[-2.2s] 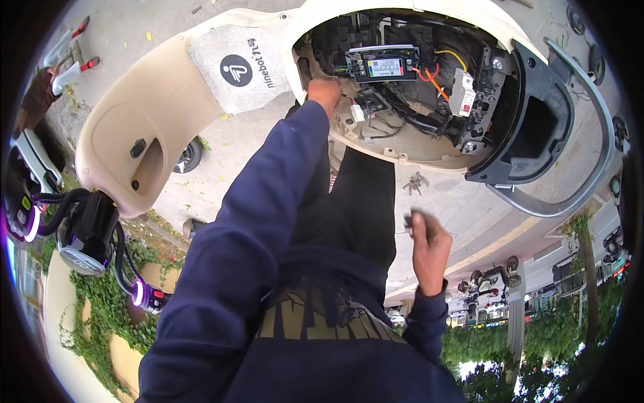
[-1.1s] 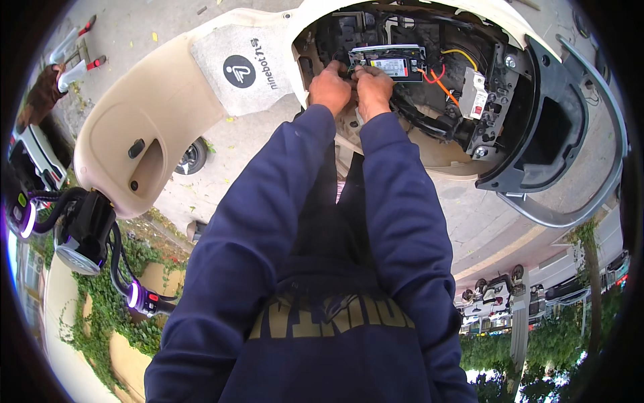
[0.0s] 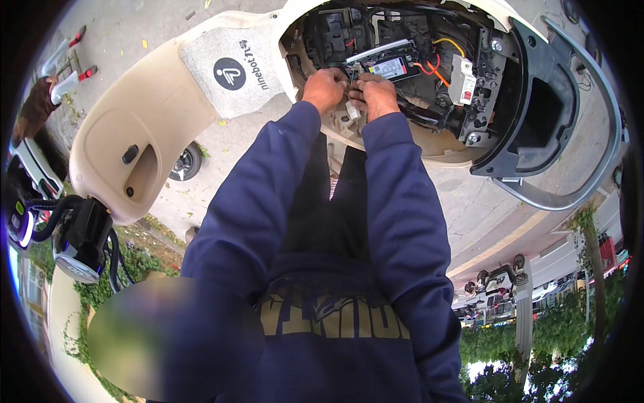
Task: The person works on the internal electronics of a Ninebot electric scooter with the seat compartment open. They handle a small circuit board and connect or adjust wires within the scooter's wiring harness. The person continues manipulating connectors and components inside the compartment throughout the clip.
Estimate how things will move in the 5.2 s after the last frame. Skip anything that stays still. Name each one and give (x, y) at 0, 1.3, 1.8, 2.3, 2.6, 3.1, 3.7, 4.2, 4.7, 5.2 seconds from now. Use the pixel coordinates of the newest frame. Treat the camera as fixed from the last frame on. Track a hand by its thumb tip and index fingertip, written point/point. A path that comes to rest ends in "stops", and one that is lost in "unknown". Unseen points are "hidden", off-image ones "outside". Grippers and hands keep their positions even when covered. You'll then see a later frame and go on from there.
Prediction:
gray connector block with wires: (353, 91) (367, 95) (363, 98) hidden hidden hidden hidden hidden hidden (365, 89)
left hand: (344, 83)/(343, 80) (362, 97)/(360, 97) (360, 101)/(358, 100) (359, 89)/(361, 92) (364, 85)/(368, 88) (365, 83)/(365, 87) (366, 82)/(367, 84) (365, 80)/(367, 84) (360, 83)/(365, 84) (352, 97)/(354, 89)
right hand: (359, 79)/(355, 78) (388, 84)/(387, 82) (368, 88)/(368, 93) (367, 86)/(362, 90) (367, 89)/(361, 95) (359, 91)/(354, 100) (353, 94)/(352, 100) (349, 96)/(349, 101) (360, 90)/(357, 90) (373, 85)/(367, 87)

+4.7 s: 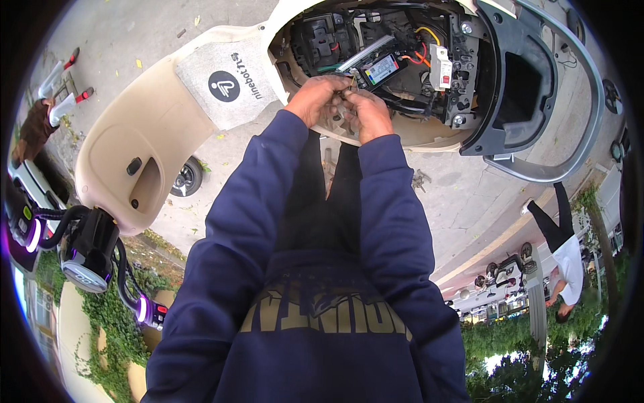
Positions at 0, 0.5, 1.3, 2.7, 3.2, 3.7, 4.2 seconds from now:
left hand: (346, 83)/(351, 84) (340, 97)/(342, 90) (344, 97)/(339, 94) (345, 103)/(342, 103) (347, 95)/(348, 94) stops
right hand: (347, 90)/(345, 90) (359, 84)/(353, 86) (346, 90)/(349, 92) (354, 79)/(356, 83) (352, 86)/(353, 88) (351, 82)/(350, 86) (359, 76)/(360, 81)

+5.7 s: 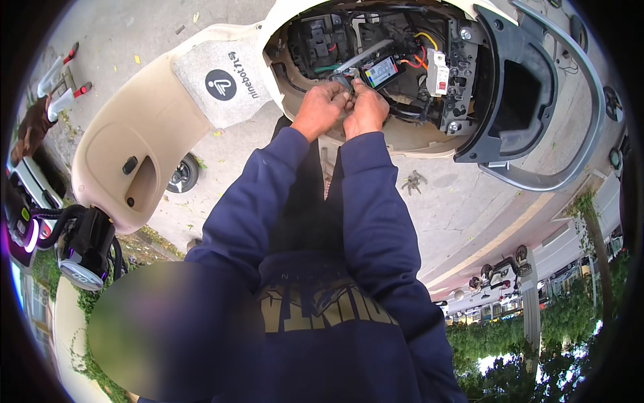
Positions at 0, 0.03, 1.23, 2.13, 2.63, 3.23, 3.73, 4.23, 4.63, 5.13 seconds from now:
gray connector block with wires: (345, 85) (345, 84) (346, 87) (347, 86) hidden hidden (351, 98) (351, 98) hidden hidden
left hand: (345, 94)/(345, 98) (345, 94)/(345, 99) (347, 97)/(345, 99) (344, 93)/(344, 97) (356, 84)/(356, 97) (358, 87)/(358, 90) (350, 70)/(347, 72) (346, 75)/(345, 79) (319, 76)/(327, 76) (319, 72)/(334, 75)
right hand: (357, 79)/(355, 81) (357, 80)/(355, 80) (359, 82)/(356, 82) (365, 80)/(360, 84) (357, 93)/(352, 99) (354, 97)/(350, 105) (336, 117)/(340, 117) (396, 193)/(395, 176) (338, 69)/(330, 56) (331, 78)/(329, 72)

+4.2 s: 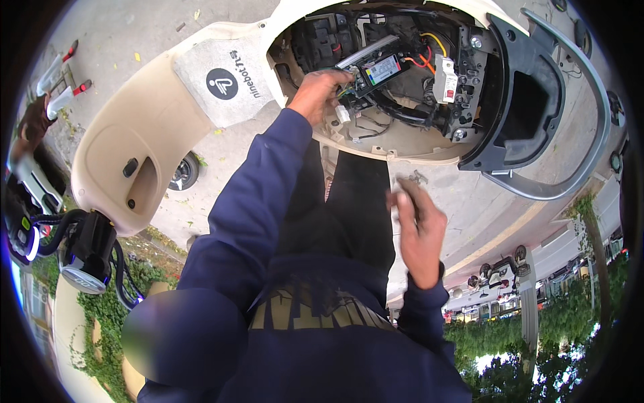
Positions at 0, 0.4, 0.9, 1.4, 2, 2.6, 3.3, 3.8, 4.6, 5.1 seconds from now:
gray connector block with wires: (355, 102) hidden hidden hidden hidden hidden (344, 82) (343, 87) (348, 88) (348, 90)
left hand: (350, 78)/(348, 82) (322, 79)/(330, 78) (322, 74)/(337, 78) (331, 79)/(338, 76) (334, 77)/(332, 77) (347, 90)/(348, 91) (344, 88)/(346, 92) (330, 86)/(335, 89) (329, 86)/(331, 88) (332, 95)/(327, 93)
right hand: (400, 199)/(399, 182) (342, 73)/(333, 59) (334, 81)/(332, 75) (344, 84)/(341, 77) (346, 74)/(345, 68) (358, 86)/(359, 83) (399, 61)/(398, 32) (362, 97)/(355, 96) (378, 82)/(378, 82) (386, 69)/(388, 64)

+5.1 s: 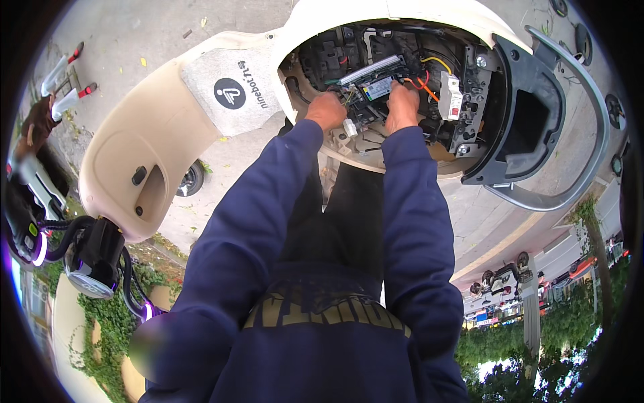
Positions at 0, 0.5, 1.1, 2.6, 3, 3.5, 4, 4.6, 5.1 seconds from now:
black controller module with label: (374, 83) (372, 78) (384, 81) (398, 89) stops
gray connector block with wires: (355, 103) (354, 103) (357, 101) (372, 110) (373, 108) (370, 109) (373, 109) (377, 114) (378, 114)
left hand: (340, 107)/(335, 104) (343, 110)/(338, 105) (342, 116)/(346, 111) (353, 109)/(350, 101) (351, 107)/(346, 101) (339, 111)/(343, 113) (351, 129)/(349, 120) (385, 92)/(387, 84) (382, 90)/(386, 88)
right hand: (393, 83)/(396, 77) (385, 88)/(391, 84) (386, 105)/(383, 98) (395, 107)/(373, 106) (392, 107)/(377, 109) (392, 107)/(379, 109) (393, 108)/(380, 110) (394, 111)/(381, 111) (398, 112)/(379, 110)

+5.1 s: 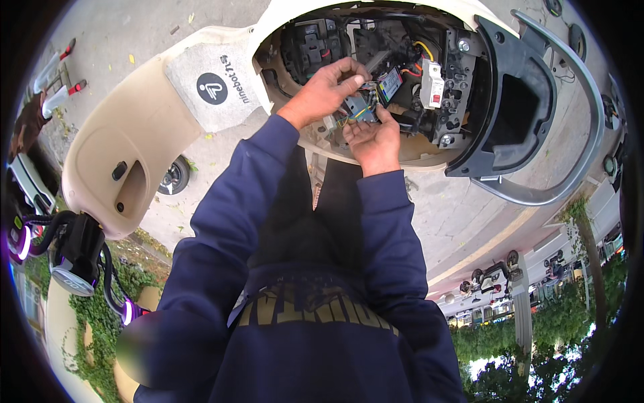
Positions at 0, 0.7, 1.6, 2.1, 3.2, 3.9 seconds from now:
gray connector block with wires: (359, 107) (360, 106) (371, 110) (373, 115) (362, 117) (361, 111)
left hand: (362, 81)/(367, 79) (342, 118)/(347, 111) (367, 105)/(368, 101) (372, 104)/(375, 104) (370, 106)/(372, 110) (364, 102)/(368, 106)
right hand: (380, 105)/(361, 104) (382, 105)/(363, 103) (381, 105)/(363, 104) (378, 109)/(366, 107) (366, 113)/(359, 109) (377, 117)/(377, 108)

